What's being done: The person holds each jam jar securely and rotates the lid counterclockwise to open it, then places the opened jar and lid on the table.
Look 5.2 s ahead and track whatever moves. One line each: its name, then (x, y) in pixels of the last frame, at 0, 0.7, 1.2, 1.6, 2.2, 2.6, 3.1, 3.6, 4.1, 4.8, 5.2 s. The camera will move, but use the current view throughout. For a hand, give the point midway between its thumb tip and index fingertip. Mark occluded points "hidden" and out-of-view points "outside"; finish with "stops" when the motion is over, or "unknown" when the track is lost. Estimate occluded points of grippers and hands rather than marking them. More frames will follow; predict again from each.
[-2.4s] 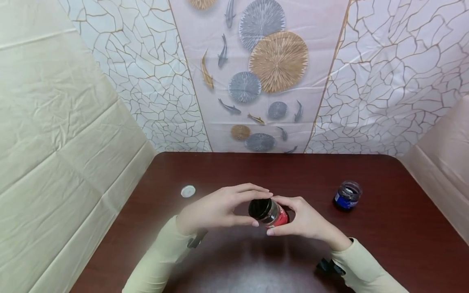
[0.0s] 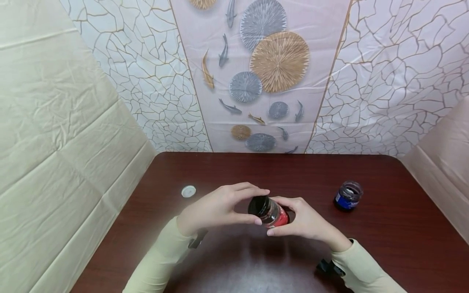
glass jam jar with red label: (275, 214) (276, 214) (275, 213) (276, 211) (282, 200) (291, 192) (297, 187) (300, 188) stops
black jar lid with white inside: (259, 206) (257, 203) (255, 201) (253, 200) (253, 198) stops
left hand: (269, 208) (267, 205) (265, 203) stops
right hand: (269, 216) (270, 215) (270, 214) (272, 212) (280, 201) (287, 194) (295, 189) (299, 189) (300, 194) stops

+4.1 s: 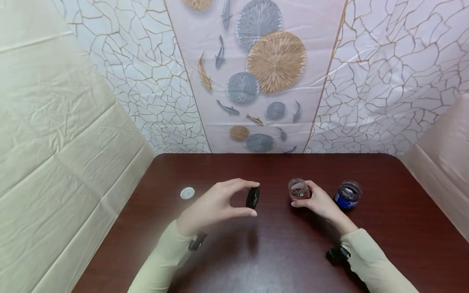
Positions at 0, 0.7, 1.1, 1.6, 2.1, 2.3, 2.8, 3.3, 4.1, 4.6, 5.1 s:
black jar lid with white inside: (253, 198) (254, 198) (254, 198) (252, 198) (252, 197) (251, 195) (248, 193) (247, 191) (244, 190) (240, 187) (237, 186)
left hand: (262, 200) (264, 200) (263, 200) (262, 200) (261, 199) (260, 196) (257, 196) (255, 194) (252, 190) (249, 188) (246, 186)

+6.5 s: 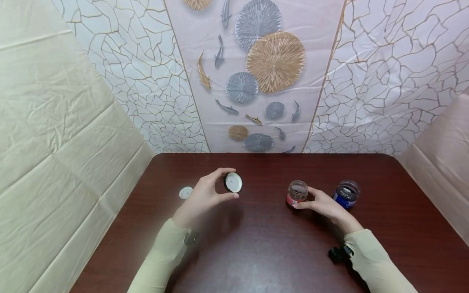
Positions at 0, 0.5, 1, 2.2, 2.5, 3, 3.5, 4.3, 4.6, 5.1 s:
black jar lid with white inside: (233, 182) (230, 184) (227, 184) (221, 181) (220, 181) (216, 180) (216, 181) (218, 187) stops
left hand: (242, 183) (239, 183) (237, 184) (232, 181) (231, 181) (227, 179) (227, 181) (228, 188) stops

